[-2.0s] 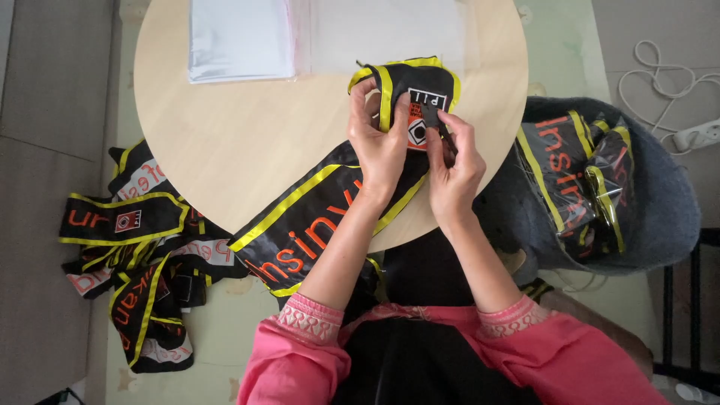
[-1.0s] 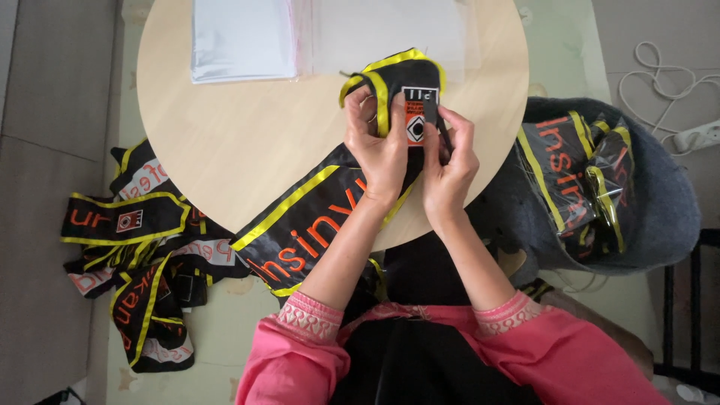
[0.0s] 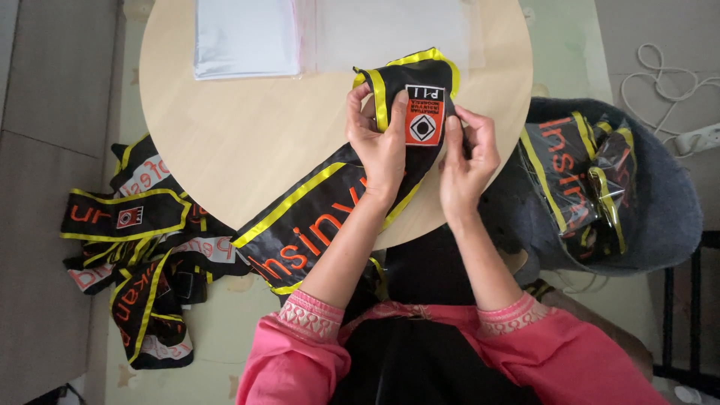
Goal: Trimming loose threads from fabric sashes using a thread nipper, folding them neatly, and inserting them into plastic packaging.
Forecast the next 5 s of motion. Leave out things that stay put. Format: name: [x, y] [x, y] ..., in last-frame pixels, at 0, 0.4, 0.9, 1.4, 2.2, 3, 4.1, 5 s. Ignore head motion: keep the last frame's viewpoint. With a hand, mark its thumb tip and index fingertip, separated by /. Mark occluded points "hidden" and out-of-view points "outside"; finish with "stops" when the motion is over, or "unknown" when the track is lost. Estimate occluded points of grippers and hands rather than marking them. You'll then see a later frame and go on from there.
black thread nipper: [459, 126] [448, 127] [449, 125] [467, 149] [467, 146] [465, 146] [461, 149] [467, 143]
left hand: [400, 95]/[376, 86] [402, 96]/[380, 87] [411, 99]/[389, 88] [413, 96]/[396, 86] [416, 97]/[396, 86] [418, 97]/[400, 88] stops
right hand: [454, 119]/[456, 108] [440, 126]/[447, 113] [443, 123]/[446, 113] [456, 156]/[465, 143] [458, 152]/[468, 139] [453, 151]/[466, 138] [451, 158]/[462, 142] [457, 148]/[467, 135]

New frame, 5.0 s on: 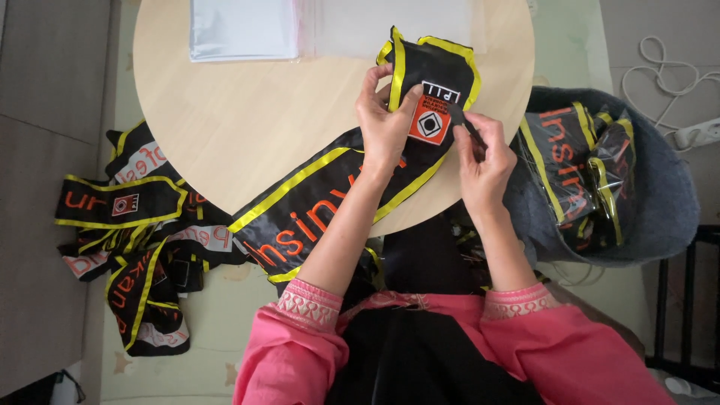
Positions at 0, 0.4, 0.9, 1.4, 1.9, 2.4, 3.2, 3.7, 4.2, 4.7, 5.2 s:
black thread nipper: [467, 127] [460, 139] [461, 137] [458, 135] [458, 132] [460, 137] [478, 131] [488, 128] [485, 131] [474, 145] [469, 147]
left hand: [419, 85]/[399, 75] [416, 83]/[396, 70] [417, 83]/[399, 71] [419, 84]/[401, 73] [419, 85]/[402, 73] [424, 87]/[406, 74] [427, 88]/[411, 72] [436, 86]/[448, 86] [452, 125]/[446, 132] [445, 118]/[448, 122] [442, 117]/[442, 120]
right hand: [456, 132]/[467, 119] [453, 145]/[458, 132] [452, 145]/[459, 131] [449, 145]/[457, 128] [450, 139]/[455, 128] [449, 143]/[455, 129] [466, 138]/[463, 126] [480, 130]/[485, 116] [476, 135]/[482, 122] [463, 152]/[467, 133] [459, 152]/[465, 134]

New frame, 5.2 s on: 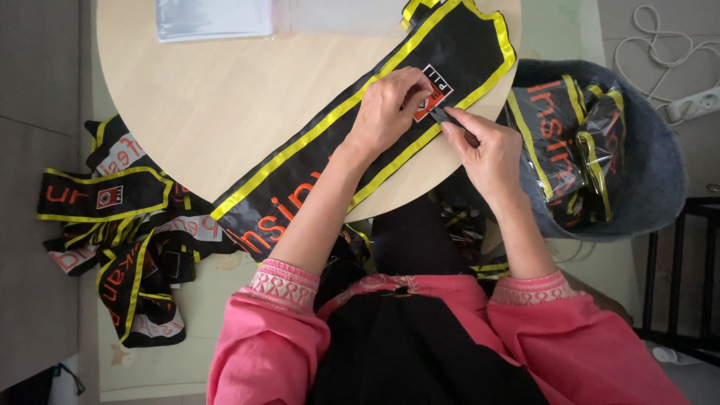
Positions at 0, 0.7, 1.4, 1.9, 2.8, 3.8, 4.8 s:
black sash with yellow trim: [313, 166] [314, 166] [315, 166] [302, 176] [300, 177] stops
black thread nipper: [452, 121] [469, 115] [469, 113] [445, 108] [429, 116] [432, 109] [432, 110]
left hand: [424, 91]/[424, 94] [445, 96]/[440, 104] [418, 62]/[420, 70] [377, 95]/[385, 89] [392, 91]/[393, 96] [399, 102]/[396, 102] [390, 98]/[392, 99]
right hand: [442, 127]/[447, 108] [464, 120]/[468, 104] [462, 119]/[466, 102] [433, 114]/[443, 97] [419, 118]/[425, 106] stops

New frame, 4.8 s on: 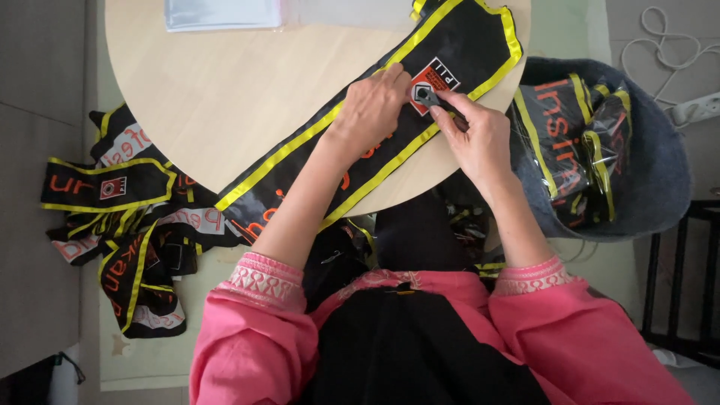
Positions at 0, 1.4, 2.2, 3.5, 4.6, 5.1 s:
black sash with yellow trim: [302, 169] [299, 184] [303, 184] [265, 152] [266, 145] [262, 147]
black thread nipper: [441, 105] [424, 99] [409, 120] [503, 25] [476, 50] [461, 57]
left hand: [398, 93]/[400, 93] [363, 136]/[358, 122] [377, 114]/[377, 119] [365, 139]/[357, 102] [418, 57]/[415, 62] [421, 61]/[418, 66]
right hand: [432, 111]/[435, 95] [412, 98]/[413, 77] [400, 123]/[395, 112] [494, 13]/[496, 3] [463, 55]/[463, 36] [445, 56]/[442, 48]

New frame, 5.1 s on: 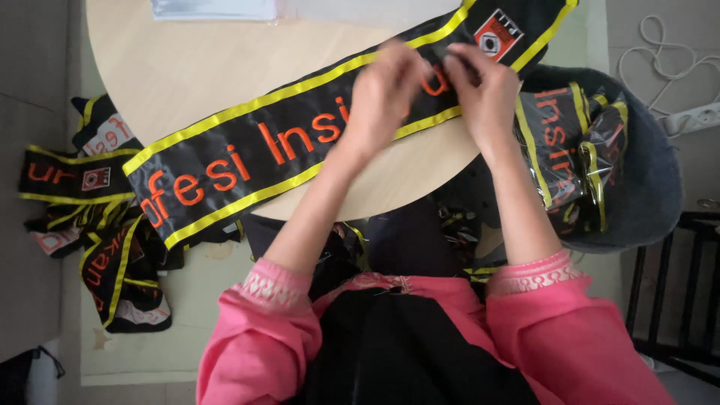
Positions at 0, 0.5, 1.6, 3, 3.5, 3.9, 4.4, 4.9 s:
black sash with yellow trim: [254, 150] [252, 158] [244, 163] [242, 162] [235, 165] [243, 166] [244, 165] [238, 168]
black thread nipper: [464, 65] [396, 108] [384, 98] [370, 99] [395, 79] [434, 54] [368, 118] [336, 133]
left hand: [423, 68]/[419, 73] [326, 138]/[332, 134] [334, 90]/[335, 104] [330, 87]/[334, 98] [309, 111]/[302, 130] [294, 150]/[295, 128] [314, 121]/[314, 124] [298, 123]/[299, 130]
right hand: [448, 64]/[445, 55] [385, 113]/[383, 91] [376, 109]/[370, 88] [358, 108]/[351, 91] [382, 82]/[381, 56] [423, 60]/[425, 37] [357, 131]/[354, 106] [323, 144]/[326, 127]

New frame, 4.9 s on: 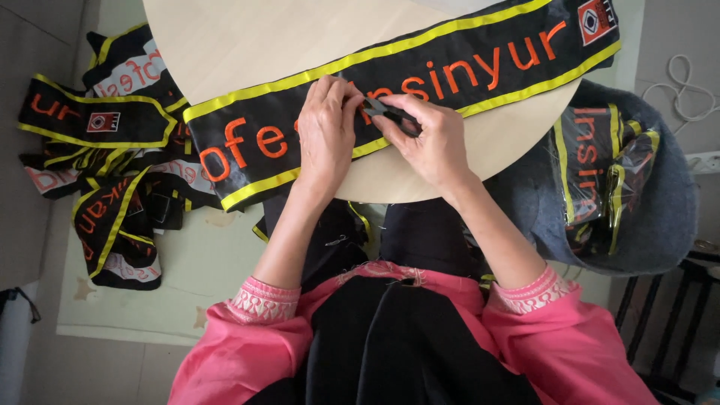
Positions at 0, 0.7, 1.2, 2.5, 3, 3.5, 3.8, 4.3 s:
black sash with yellow trim: [283, 132] [276, 132] [279, 133] [270, 135] [331, 130] [339, 127] [374, 121] [350, 119]
black thread nipper: [390, 113] [394, 101] [384, 112] [408, 84] [471, 68] [485, 71] [487, 80] [432, 94]
left hand: [353, 95]/[353, 103] [351, 100]/[348, 107] [340, 92]/[344, 101] [341, 86]/[331, 105] [464, 211]/[482, 146] [388, 181]/[415, 140] [354, 158]/[365, 123] [350, 161]/[396, 123]
right hand: [375, 121]/[381, 105] [380, 102]/[379, 90] [370, 118]/[372, 99] [398, 86]/[402, 73] [460, 64]/[460, 50] [468, 64]/[471, 49] [473, 77]/[473, 57] [421, 108]/[413, 85]

